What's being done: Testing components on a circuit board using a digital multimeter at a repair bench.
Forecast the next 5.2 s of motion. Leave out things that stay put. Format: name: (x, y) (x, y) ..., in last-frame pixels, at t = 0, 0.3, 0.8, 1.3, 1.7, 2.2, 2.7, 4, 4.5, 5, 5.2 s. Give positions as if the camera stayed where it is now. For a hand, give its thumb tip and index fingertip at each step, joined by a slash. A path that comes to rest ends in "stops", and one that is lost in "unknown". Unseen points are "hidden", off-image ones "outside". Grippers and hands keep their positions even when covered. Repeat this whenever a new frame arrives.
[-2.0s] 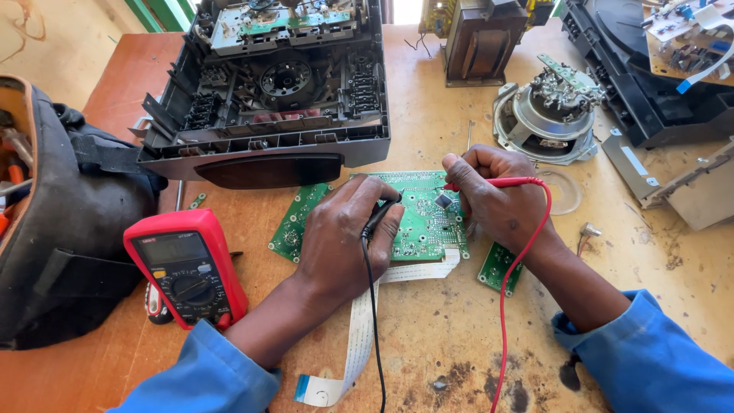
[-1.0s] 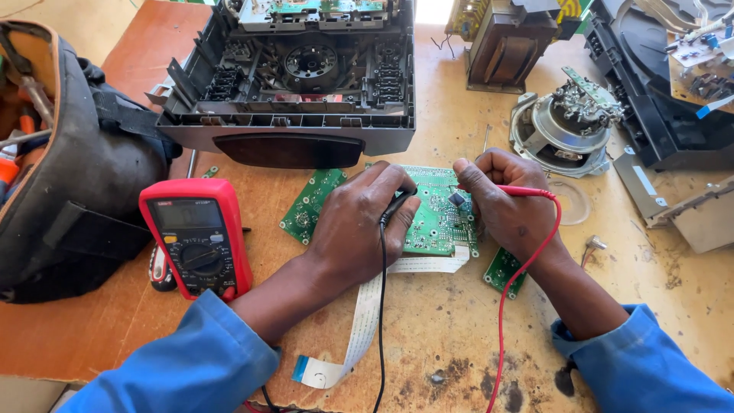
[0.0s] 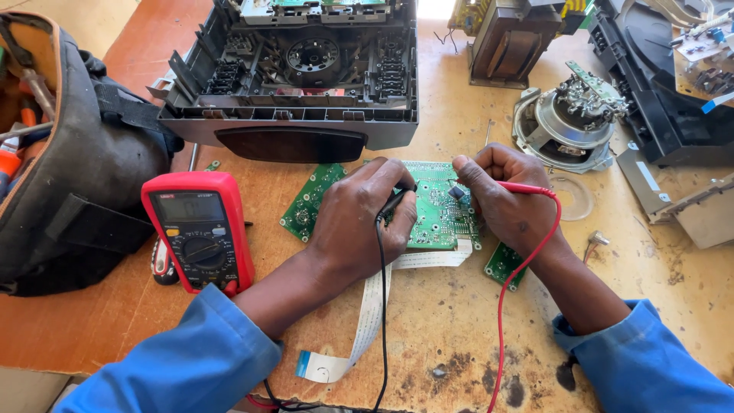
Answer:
left hand: (410, 192)/(412, 188) (406, 189)/(410, 185) (406, 189)/(410, 186) (406, 189)/(409, 189) (408, 195)/(406, 191) (409, 198)/(406, 191) (411, 203)/(410, 194) (418, 208)/(412, 198) stops

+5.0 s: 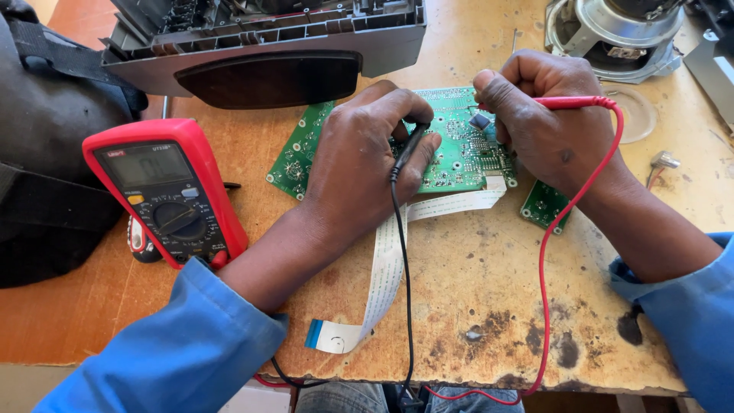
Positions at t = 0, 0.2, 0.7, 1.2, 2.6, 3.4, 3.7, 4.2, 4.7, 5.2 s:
red multimeter probe: (541, 103) (542, 103) (538, 107) (540, 106) (541, 105) (540, 104) (538, 106) (539, 103) (518, 95) (511, 101)
black multimeter probe: (409, 148) (408, 147) (408, 147) (408, 149) (404, 142) (405, 136) (404, 136) (402, 127) (404, 130) (406, 137)
left hand: (436, 138)/(431, 128) (435, 138)/(428, 128) (431, 139)/(427, 129) (433, 142)/(426, 132) (429, 136)/(430, 127) (432, 132)/(430, 123) (432, 131)/(429, 123) (431, 125)/(431, 115) (431, 128)/(432, 113) (431, 127)/(439, 112)
right hand: (476, 75)/(488, 112) (474, 76)/(490, 113) (473, 78)/(494, 116) (475, 77)/(491, 113) (475, 76)/(490, 110) (473, 76)/(492, 110) (472, 79)/(491, 112) (473, 79)/(497, 114) (480, 96)/(466, 86) (472, 93)/(458, 83)

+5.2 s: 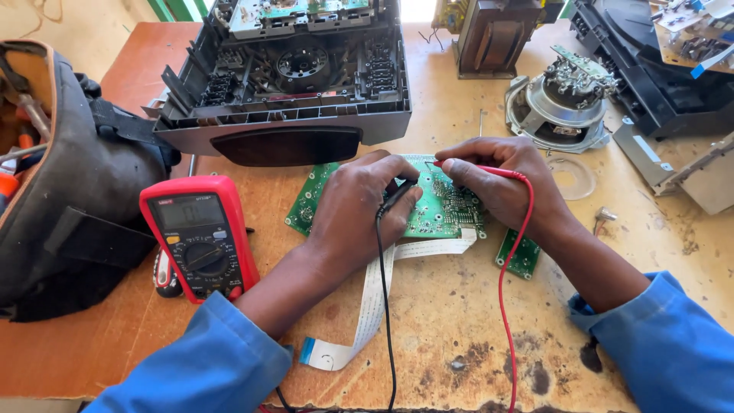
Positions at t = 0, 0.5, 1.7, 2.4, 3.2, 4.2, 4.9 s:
red multimeter probe: (478, 170) (487, 162) (477, 149) (467, 154) stops
black multimeter probe: (396, 196) (401, 194) (365, 183) (358, 186) (363, 187) (371, 192) (368, 192)
left hand: (415, 189)/(421, 177) (425, 188)/(431, 173) (386, 175)/(388, 169) (379, 183)/(381, 183) (383, 182)/(385, 183) (387, 186)/(389, 186) (391, 184)/(394, 182)
right hand: (447, 163)/(436, 154) (451, 161)/(445, 146) (443, 154)/(439, 142) (443, 154)/(444, 170) (439, 158)/(438, 169) (435, 163)/(433, 167) (438, 158)/(439, 163)

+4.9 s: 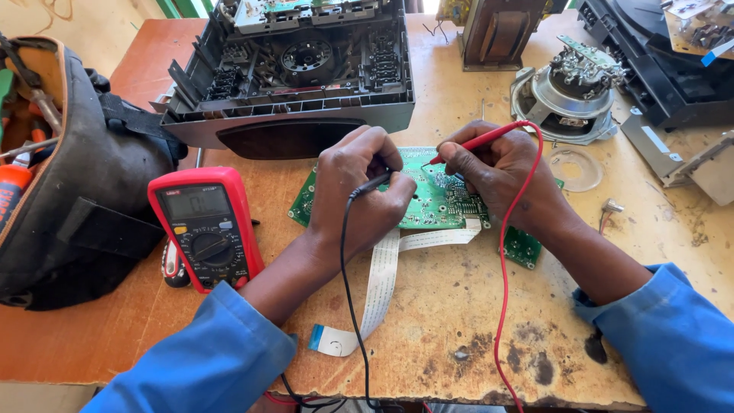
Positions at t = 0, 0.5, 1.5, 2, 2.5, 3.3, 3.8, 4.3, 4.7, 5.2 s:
red multimeter probe: (470, 145) (470, 146) (471, 147) (472, 146) (469, 147) (473, 142) (504, 128) (499, 132) (497, 132) (422, 133)
black multimeter probe: (373, 184) (388, 195) (388, 196) (390, 195) (389, 194) (383, 181) (410, 186) (419, 197) (417, 197) (385, 179)
left hand: (396, 175)/(398, 173) (413, 190)/(413, 183) (408, 196)/(411, 190) (415, 190)/(418, 183) (415, 187)/(416, 182) (404, 171)/(409, 164) (444, 193)/(446, 178) (450, 205)/(449, 191) (449, 204)/(448, 192) (424, 156)/(429, 132)
right hand: (443, 150)/(443, 155) (440, 151)/(442, 158) (440, 151)/(443, 163) (440, 150)/(440, 159) (438, 150)/(438, 156) (445, 142)/(446, 154) (477, 102)/(478, 140) (465, 120)/(474, 161) (463, 121)/(470, 159) (435, 177)/(455, 200)

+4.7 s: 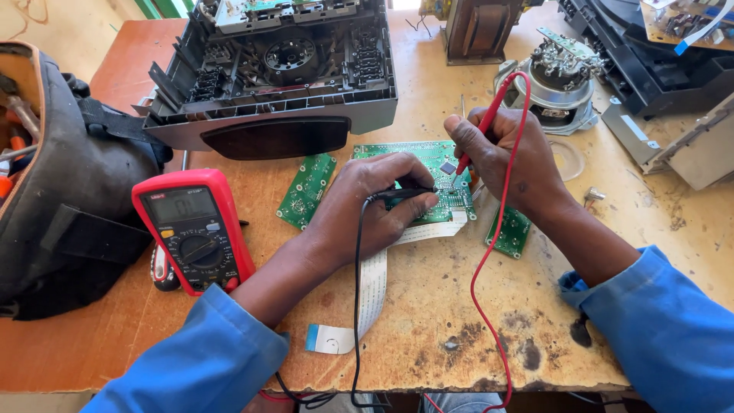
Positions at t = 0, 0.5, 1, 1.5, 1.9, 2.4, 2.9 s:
red multimeter probe: (482, 126) (406, 130) (377, 195) (372, 194) (345, 172) (394, 206) (407, 179)
black multimeter probe: (405, 193) (371, 176) (337, 175) (319, 189) (264, 194) (367, 236) (392, 206)
green circuit board with ribbon cable and attached small boards: (413, 184) (413, 184) (413, 184) (423, 164) (493, 85) (589, 15) outside
left hand: (436, 199)/(435, 187) (408, 153)/(413, 128) (383, 142)/(385, 165) (363, 145)/(373, 174) (308, 134)/(337, 158) (421, 196)/(405, 206) (423, 179)/(417, 184)
right hand: (448, 117)/(456, 154) (422, 173)/(443, 195) (404, 211)/(402, 136) (434, 221)/(420, 116) (477, 160)/(490, 42) (625, 15)/outside outside

